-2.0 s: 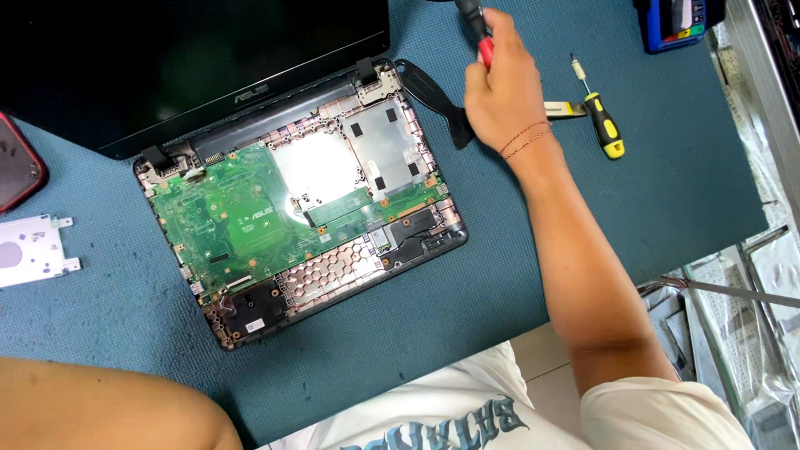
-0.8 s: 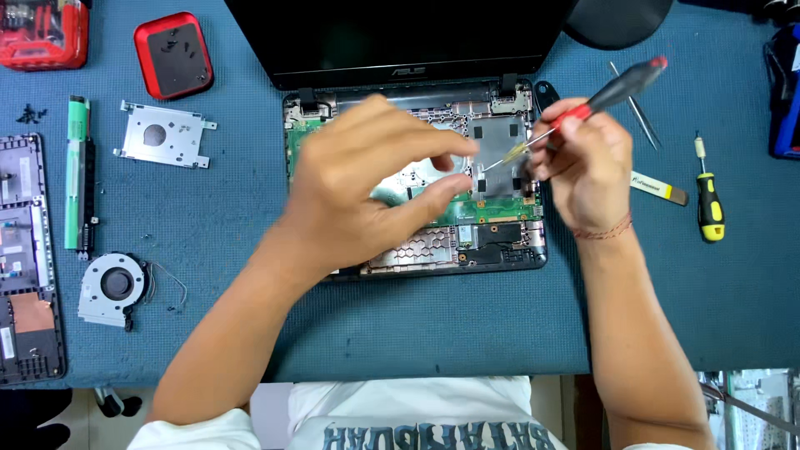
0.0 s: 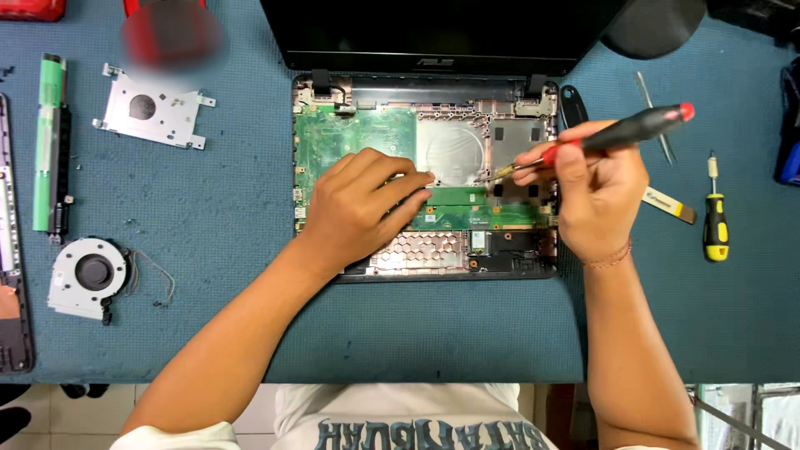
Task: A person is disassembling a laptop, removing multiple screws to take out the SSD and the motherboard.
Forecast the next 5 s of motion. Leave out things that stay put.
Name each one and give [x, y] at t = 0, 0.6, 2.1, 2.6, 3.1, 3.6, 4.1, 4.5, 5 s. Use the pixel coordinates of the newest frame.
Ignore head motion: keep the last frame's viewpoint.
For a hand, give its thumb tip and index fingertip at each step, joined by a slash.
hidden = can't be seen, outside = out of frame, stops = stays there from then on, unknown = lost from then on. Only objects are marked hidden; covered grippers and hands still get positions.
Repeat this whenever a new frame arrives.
red and black screwdriver: [595, 141] [569, 136] [567, 182] [530, 202] [560, 187] [561, 172] [556, 173] [552, 170] [561, 168]
left hand: [427, 184]/[428, 178] [421, 181]/[418, 183] [599, 180]/[572, 191] [541, 192]/[636, 207] [643, 236]/[574, 185] [709, 337]/[667, 218] [351, 83]/[342, 62] [426, 259]/[375, 153] unknown
right hand: [581, 143]/[566, 137] [537, 149]/[543, 142] [537, 205]/[545, 209] [522, 194]/[521, 169] [560, 200]/[567, 215] [529, 189]/[539, 160] [531, 184]/[537, 154] [527, 190]/[530, 163] [541, 177]/[540, 146]

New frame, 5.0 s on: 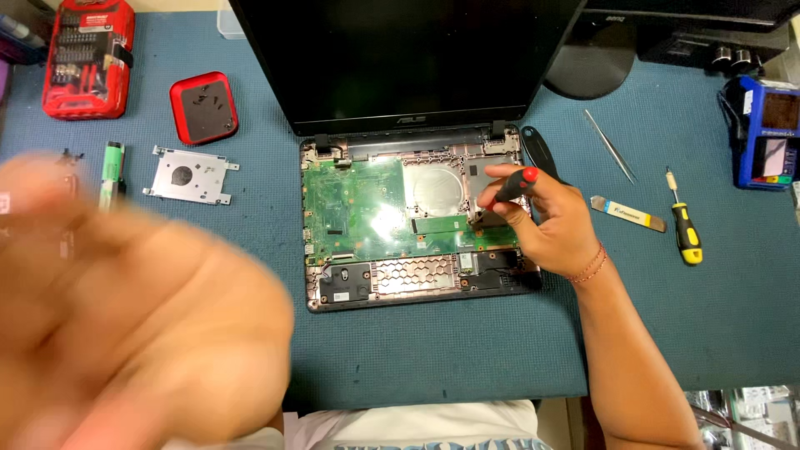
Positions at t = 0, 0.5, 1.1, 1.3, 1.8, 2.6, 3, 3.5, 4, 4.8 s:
red and black screwdriver: [510, 190] [513, 187] [506, 185] [501, 199] [501, 194] [599, 159] [572, 183] [566, 185] [609, 163] [507, 183]
green M.2 SSD: [442, 225] [442, 225] [442, 225] [442, 225] [442, 225] [442, 225] [442, 225] [442, 225] [442, 225] [460, 225]
left hand: [308, 249]/[298, 198] [487, 182]/[546, 172] [525, 194]/[545, 155] [544, 220]/[536, 152] [542, 216]/[534, 152] [464, 171]/[462, 172] [492, 166]/[487, 167] [481, 153]/[479, 158] [456, 199]/[461, 170] [444, 233]/[441, 211]
right hand: [496, 199]/[490, 175] [502, 208]/[500, 198] [481, 217]/[478, 190] [491, 214]/[490, 214] [494, 211]/[489, 207] [594, 151]/[604, 146] [565, 165]/[576, 180] [552, 173]/[567, 188] [598, 153]/[603, 142] [476, 216]/[496, 197]

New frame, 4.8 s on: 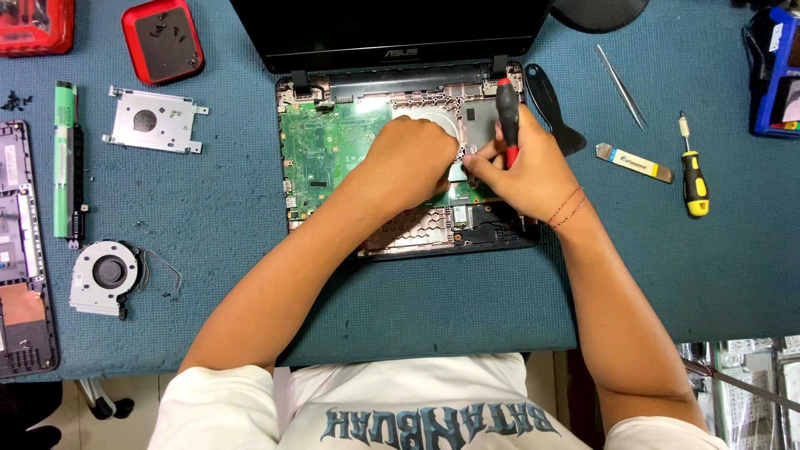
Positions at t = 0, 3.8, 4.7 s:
red and black screwdriver: [509, 125] hidden [567, 109]
green M.2 SSD: [456, 174] [178, 207] [165, 189]
left hand: [439, 183]/[436, 159] [158, 181]/[119, 168] [476, 151]/[481, 132]

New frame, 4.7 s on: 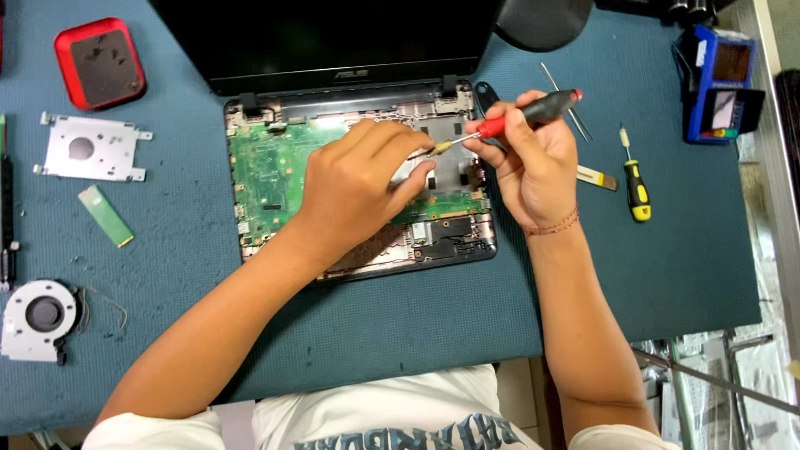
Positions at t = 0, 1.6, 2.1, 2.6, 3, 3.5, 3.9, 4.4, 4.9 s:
left hand: [425, 164]/[427, 146] [89, 227]/[88, 218] [120, 198]/[116, 177] [381, 214]/[382, 189] [378, 216]/[383, 203] [369, 223]/[375, 210] [390, 249]/[392, 221] [400, 278]/[417, 237] [191, 75]/[180, 44]

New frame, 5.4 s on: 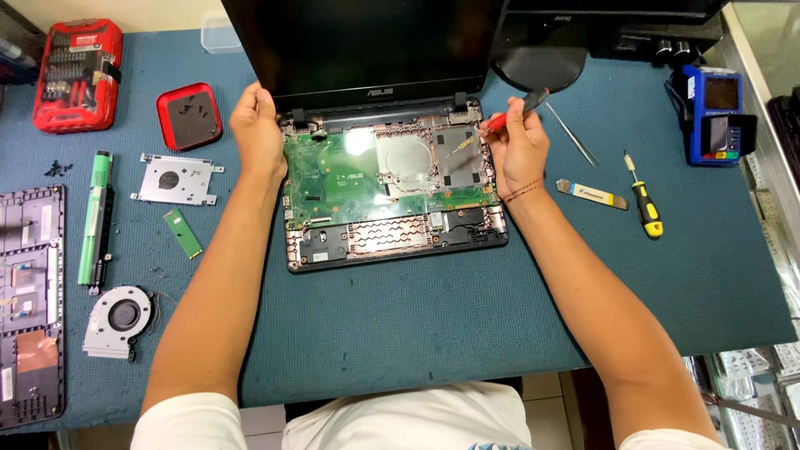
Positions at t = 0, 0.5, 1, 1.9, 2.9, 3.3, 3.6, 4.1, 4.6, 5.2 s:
red and black screwdriver: [502, 120] [505, 127] [474, 170] hidden [457, 197] [458, 201] [453, 194] [461, 187] [547, 141] [525, 163]
left hand: [263, 93]/[272, 87] [296, 121]/[267, 85] [423, 258]/[416, 206] [449, 193]/[477, 179] [478, 202]/[472, 173] [441, 180]/[474, 169] [479, 212]/[478, 152] [476, 195]/[469, 137] [432, 186]/[435, 173] [446, 166]/[446, 162]
right hand: [517, 105]/[507, 104] [508, 120]/[504, 111] [465, 176]/[475, 153] [448, 210]/[460, 206] [453, 214]/[471, 218] [454, 211]/[456, 187] [454, 208]/[461, 205] [461, 208]/[458, 191] [544, 145]/[555, 124] [519, 166]/[532, 146]

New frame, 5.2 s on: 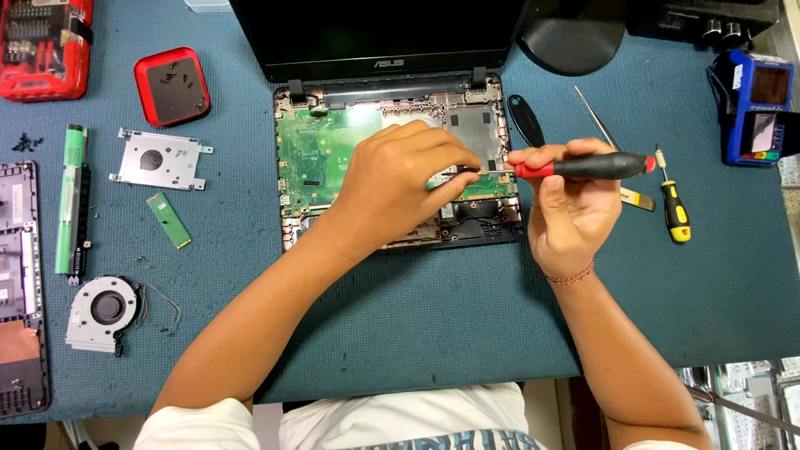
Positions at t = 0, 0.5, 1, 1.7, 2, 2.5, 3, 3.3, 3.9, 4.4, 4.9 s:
red and black screwdriver: [562, 167] [579, 155] [536, 158] [478, 179] [494, 174] [507, 164] [501, 166] [500, 166] [499, 164] [510, 163] [521, 172]
small Wi-Fi card: [448, 211] [448, 211] hidden hidden hidden hidden hidden hidden hidden [166, 199] [204, 213]
left hand: [473, 169]/[474, 165] [435, 221]/[418, 219] [434, 223]/[428, 220] [443, 216]/[434, 210] [441, 231]/[438, 211] [445, 195]/[448, 207] [448, 201]/[455, 210] [455, 207]/[457, 211] [420, 171]/[426, 177] [177, 203]/[172, 181] [217, 225]/[210, 204]
right hand: [556, 171]/[572, 148] [570, 163]/[596, 137] [526, 164]/[544, 139] [456, 215]/[472, 189] [477, 196]/[484, 182] [484, 185]/[493, 172] [480, 187]/[488, 173] [480, 187]/[488, 174] [477, 189]/[487, 176] [481, 184]/[490, 170] [520, 160]/[500, 160]

